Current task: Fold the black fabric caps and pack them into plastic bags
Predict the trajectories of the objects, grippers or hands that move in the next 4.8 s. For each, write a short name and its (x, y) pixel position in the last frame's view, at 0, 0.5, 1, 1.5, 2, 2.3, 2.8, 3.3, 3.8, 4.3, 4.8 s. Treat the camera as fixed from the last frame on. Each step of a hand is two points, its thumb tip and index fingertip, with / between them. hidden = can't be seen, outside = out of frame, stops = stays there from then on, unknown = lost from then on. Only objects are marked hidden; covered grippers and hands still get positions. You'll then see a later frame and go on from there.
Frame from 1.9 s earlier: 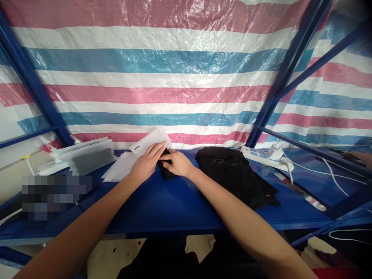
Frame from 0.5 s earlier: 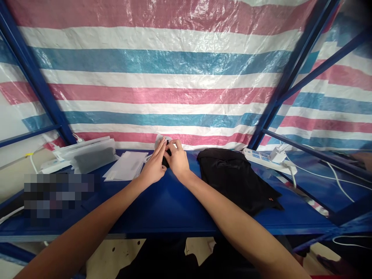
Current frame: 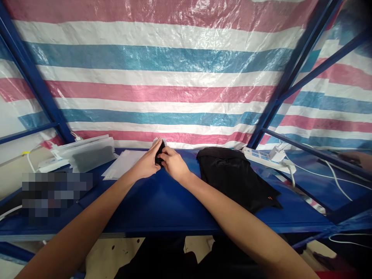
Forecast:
black fabric cap: (160, 153) (164, 152) (159, 151) (165, 152) (158, 145) (153, 143) (161, 148) (165, 151) (167, 153) hidden hidden
frosted ROCKBROS plastic bag: (156, 143) (160, 144) (155, 144) (157, 144) (157, 145) (152, 144) (164, 144) (163, 153) (160, 157) (165, 159) (163, 159)
left hand: (158, 164)/(163, 139) (156, 165)/(166, 140) (158, 164)/(169, 140) (155, 162)/(172, 142) (162, 166)/(179, 146) (160, 165)/(178, 145) (155, 157)/(166, 138) (159, 158)/(159, 149) (157, 154)/(161, 152) (160, 163)/(165, 164) (157, 155)/(162, 153)
right hand: (164, 161)/(157, 161) (164, 157)/(162, 152) (158, 164)/(153, 163) (160, 159)/(162, 157) unknown

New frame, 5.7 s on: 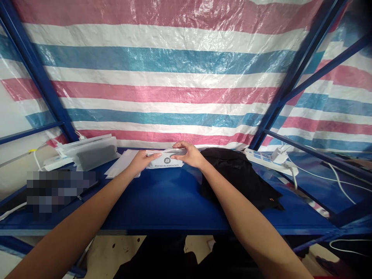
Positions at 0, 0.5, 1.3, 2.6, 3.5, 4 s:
frosted ROCKBROS plastic bag: (166, 160) (165, 159) (116, 154) (104, 156) (110, 156) (110, 156)
black fabric cap with orange logo: (239, 176) (239, 176) (239, 176) (239, 176) (171, 178) (167, 174)
left hand: (162, 155)/(162, 155) (161, 150)/(160, 151) (110, 149)/(101, 131) (136, 155)/(135, 145) (154, 168)/(157, 163) (208, 212)/(209, 198)
right hand: (172, 157)/(174, 148) (172, 150)/(173, 148) (167, 161)/(167, 155) (202, 154)/(202, 152) (177, 161)/(179, 163) (191, 153)/(196, 152)

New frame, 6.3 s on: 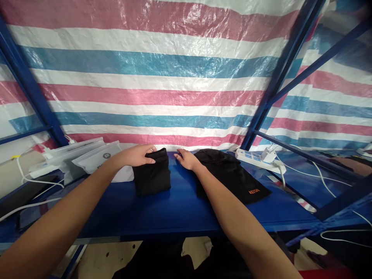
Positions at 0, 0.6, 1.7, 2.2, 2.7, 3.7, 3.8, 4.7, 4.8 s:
black fabric cap with orange logo: (153, 174) (158, 177) (163, 171) (164, 170) (164, 162) (165, 164) (165, 164) (166, 167) (167, 168)
left hand: (156, 160)/(157, 153) (162, 170)/(164, 169) (170, 171)/(172, 158) (163, 172)/(162, 158) (161, 172)/(163, 175) (159, 175)/(162, 169) (160, 175)/(163, 169) (156, 166)/(164, 166) (156, 169)/(164, 168)
right hand: (174, 154)/(176, 150) (173, 156)/(175, 150) (165, 186)/(164, 154) (166, 186)/(161, 156) (172, 179)/(167, 177) (170, 177)/(168, 169) (171, 175)/(168, 168) (173, 161)/(167, 163) (174, 164)/(167, 165)

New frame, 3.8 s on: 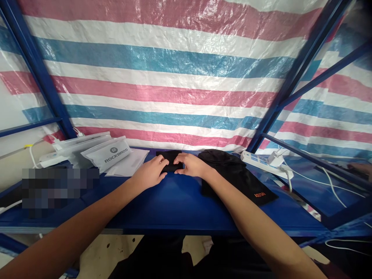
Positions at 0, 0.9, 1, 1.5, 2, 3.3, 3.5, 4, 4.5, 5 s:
black fabric cap with orange logo: (171, 162) (172, 165) (173, 166) (174, 169) (174, 165) (168, 161) (167, 160) (176, 153) (176, 155) (177, 147)
frosted ROCKBROS plastic bag: (130, 163) (130, 163) (130, 163) (130, 163) (130, 163) (130, 163) (130, 163) (136, 162) (137, 161) (144, 145)
left hand: (165, 173)/(168, 166) (162, 163)/(170, 164) (163, 166)/(169, 165) (175, 176)/(173, 163) (169, 173)/(171, 165) (167, 163)/(171, 154) (165, 158)/(168, 151) (147, 152)/(140, 155) (137, 160)/(140, 158) (150, 148)/(143, 141)
right hand: (176, 173)/(174, 166) (179, 160)/(173, 161) (180, 162)/(173, 163) (173, 164)/(174, 159) (170, 170)/(172, 164) (170, 172)/(165, 154) (169, 169)/(165, 152) (178, 156)/(177, 149) (178, 158)/(177, 151) (179, 150)/(180, 143)

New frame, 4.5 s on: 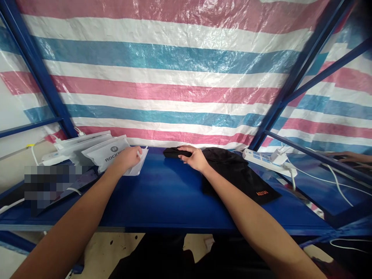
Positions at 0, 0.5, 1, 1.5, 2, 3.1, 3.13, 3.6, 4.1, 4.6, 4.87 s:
black fabric cap with orange logo: (177, 153) (178, 145) (165, 149) (170, 150) (164, 157) (168, 157) (168, 157) (168, 155) (172, 158) (175, 154) (176, 155)
frosted ROCKBROS plastic bag: (138, 160) (144, 143) (159, 139) (166, 146) (165, 150) (167, 151) (167, 151) (168, 157) (172, 150) (173, 151) (177, 159)
left hand: (138, 159)/(141, 156) (150, 146)/(143, 140) (153, 156)/(161, 141) (164, 160)/(171, 142) (161, 162)/(172, 143) (165, 156)/(167, 160) (165, 156)/(167, 160) (162, 151)/(163, 152) (163, 156)/(164, 151) (167, 161)/(163, 165) (171, 161)/(168, 166)
right hand: (178, 156)/(177, 149) (180, 148)/(181, 141) (172, 158)/(163, 153) (170, 156)/(162, 153) (167, 163)/(158, 159) (171, 157)/(170, 158) (171, 157)/(170, 157) (172, 160)/(166, 147) (172, 162)/(169, 148) (173, 156)/(175, 148) (176, 154)/(177, 145)

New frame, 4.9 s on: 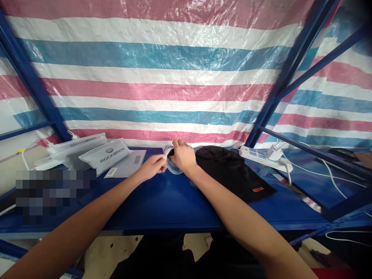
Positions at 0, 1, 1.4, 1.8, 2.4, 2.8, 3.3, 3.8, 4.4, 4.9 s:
black fabric cap with orange logo: (171, 155) (167, 151) (165, 156) (161, 152) (159, 149) (158, 148) (160, 153) (164, 149) (129, 147) (120, 153)
frosted ROCKBROS plastic bag: (171, 159) (168, 156) (170, 154) (162, 152) (164, 153) (164, 153) (162, 152) (164, 149) (129, 147) (122, 154)
frosted plastic bag with label: (126, 164) (126, 164) (126, 164) (126, 164) (126, 164) (126, 164) (126, 164) (126, 164) (126, 164) (137, 165)
left hand: (166, 162)/(163, 166) (159, 152)/(159, 155) (159, 156)/(160, 158) (149, 146)/(148, 150) (164, 154)/(168, 154) (165, 155)/(168, 154) (154, 146)/(158, 148) (143, 143)/(146, 144) (121, 139)/(121, 143) (106, 147)/(107, 148)
right hand: (172, 154)/(172, 145) (168, 163)/(161, 153) (167, 163)/(161, 156) (169, 163)/(170, 141) (169, 153)/(168, 153) (166, 155)/(166, 157) (173, 146)/(175, 148) (182, 140)/(183, 142) (148, 172)/(146, 161) (145, 190)/(144, 183)

